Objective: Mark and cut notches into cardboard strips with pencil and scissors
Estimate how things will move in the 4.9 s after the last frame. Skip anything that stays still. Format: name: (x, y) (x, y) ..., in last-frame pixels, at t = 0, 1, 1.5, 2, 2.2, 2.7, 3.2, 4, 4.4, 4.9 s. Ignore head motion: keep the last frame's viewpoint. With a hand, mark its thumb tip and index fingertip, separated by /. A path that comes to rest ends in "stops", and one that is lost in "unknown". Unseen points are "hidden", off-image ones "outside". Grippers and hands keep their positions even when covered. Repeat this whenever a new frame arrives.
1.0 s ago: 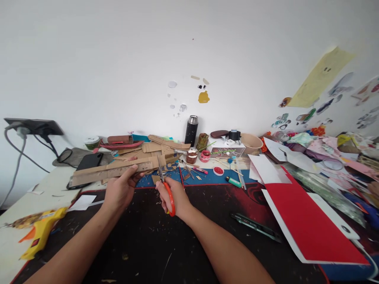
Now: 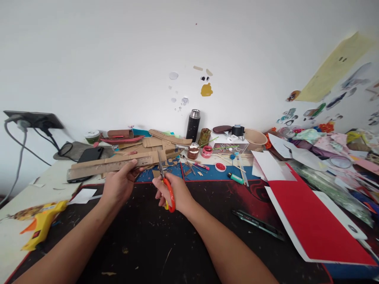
red and yellow scissors: (165, 183) (169, 184) (167, 184) (167, 184) (166, 185) (166, 185) (170, 182) (167, 185) (166, 188) (146, 208)
clear plastic ruler: (110, 167) (113, 169) (113, 169) (113, 169) (112, 170) (112, 168) (116, 170) (115, 168) (109, 164) (99, 158)
long cardboard strip: (118, 163) (122, 164) (121, 165) (122, 166) (122, 166) (121, 164) (124, 165) (121, 165) (114, 161) (105, 155)
left hand: (138, 159)/(132, 162) (142, 162)/(134, 161) (143, 162)/(134, 164) (142, 162)/(135, 161) (142, 162)/(134, 162) (141, 162)/(134, 164) (146, 163)/(137, 162) (145, 163)/(138, 163) (135, 158)/(129, 161) (129, 154)/(126, 156)
right hand: (148, 178)/(155, 184) (155, 173)/(159, 187) (158, 178)/(160, 188) (158, 179)/(161, 189) (158, 179)/(162, 189) (151, 178)/(157, 187) (156, 173)/(161, 186) (158, 178)/(163, 190) (151, 181)/(160, 192) (137, 218)/(145, 204)

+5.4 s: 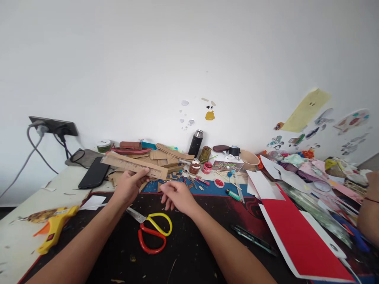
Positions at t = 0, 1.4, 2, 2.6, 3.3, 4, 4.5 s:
clear plastic ruler: (131, 167) (159, 161) (161, 162) (171, 157) (188, 150) stops
long cardboard strip: (136, 166) (155, 169) (152, 170) (159, 167) (161, 157) (169, 167) (168, 170)
left hand: (152, 169)/(148, 173) (151, 166)/(152, 166) (155, 170)/(153, 167) (139, 163)/(133, 163) (137, 164)/(136, 161) (155, 167)/(158, 168) (150, 167)/(153, 167)
right hand: (157, 185)/(160, 192) (171, 178)/(167, 187) (174, 175)/(173, 186) (181, 171)/(183, 182) (194, 163)/(188, 164) stops

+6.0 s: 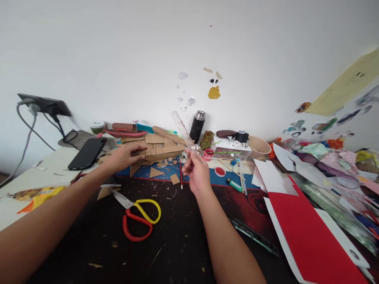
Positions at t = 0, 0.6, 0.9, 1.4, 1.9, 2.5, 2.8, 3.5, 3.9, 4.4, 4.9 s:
clear plastic ruler: (182, 131) (183, 133) (182, 134) (182, 136) (173, 137) (133, 178) (144, 176) stops
marked cardboard strip: (161, 148) (161, 148) (161, 148) (161, 148) (156, 148) (130, 128) (155, 148) (168, 160) (160, 158) (154, 181) (150, 183)
left hand: (148, 155)/(146, 150) (148, 158)/(147, 145) (147, 160)/(146, 144) (150, 158)/(148, 144) (145, 148)/(141, 143) (120, 146)/(112, 137) (138, 160)/(133, 149) (149, 171)/(151, 163) (139, 170)/(147, 164) (143, 162)/(149, 163) (151, 168)/(146, 170)
right hand: (190, 147)/(185, 150) (190, 148)/(185, 151) (189, 147)/(184, 151) (188, 148)/(183, 151) (181, 150)/(175, 154) (160, 172)/(157, 182) (162, 170)/(166, 184) (174, 153)/(177, 180) (179, 150)/(170, 162) (160, 163)/(168, 178) (141, 182)/(146, 189)

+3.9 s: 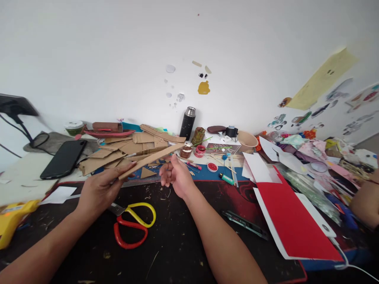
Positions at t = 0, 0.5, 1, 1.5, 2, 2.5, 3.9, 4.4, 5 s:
clear plastic ruler: (142, 181) (142, 181) (142, 181) (142, 181) (137, 183) (139, 182) (145, 173) (145, 162) (156, 167)
marked cardboard strip: (151, 159) (146, 184) (142, 186) (102, 160) (110, 166) (112, 168) (111, 186) (117, 183) (123, 190)
left hand: (128, 173)/(137, 167) (133, 165)/(139, 165) (142, 170)/(136, 173) (102, 151)/(91, 158) (110, 154)/(108, 155) (112, 154)/(114, 159) (120, 154)/(123, 163) (119, 154)/(121, 163) (140, 170)/(138, 170)
right hand: (171, 150)/(163, 162) (152, 164)/(161, 179) (132, 186)/(138, 193) (146, 169)/(147, 181) (147, 181)/(149, 181) (144, 185)/(148, 176) (158, 166)/(164, 179) (166, 158)/(152, 168) (159, 159)/(157, 173)

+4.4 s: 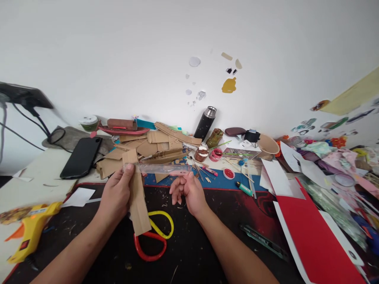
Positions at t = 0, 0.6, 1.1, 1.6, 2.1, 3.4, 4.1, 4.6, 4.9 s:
clear plastic ruler: (163, 169) (174, 175) (174, 177) (172, 177) (172, 177) (172, 177) (175, 177) (166, 207) (167, 209)
marked cardboard strip: (136, 192) (144, 202) (145, 202) (145, 200) (145, 200) (144, 201) (131, 182) (142, 193) (151, 214)
left hand: (138, 162)/(138, 168) (161, 182)/(156, 177) (159, 178)/(156, 181) (158, 177)/(155, 177) (157, 177)/(155, 174) (158, 178)/(155, 179) (137, 167)/(129, 156) (156, 180)/(152, 170) (174, 206)/(168, 200)
right hand: (188, 170)/(169, 175) (179, 169)/(175, 181) (178, 170)/(179, 189) (178, 170)/(179, 192) (177, 171)/(178, 194) (177, 171)/(174, 188) (178, 171)/(175, 186) (173, 177)/(168, 186) (172, 179)/(174, 187)

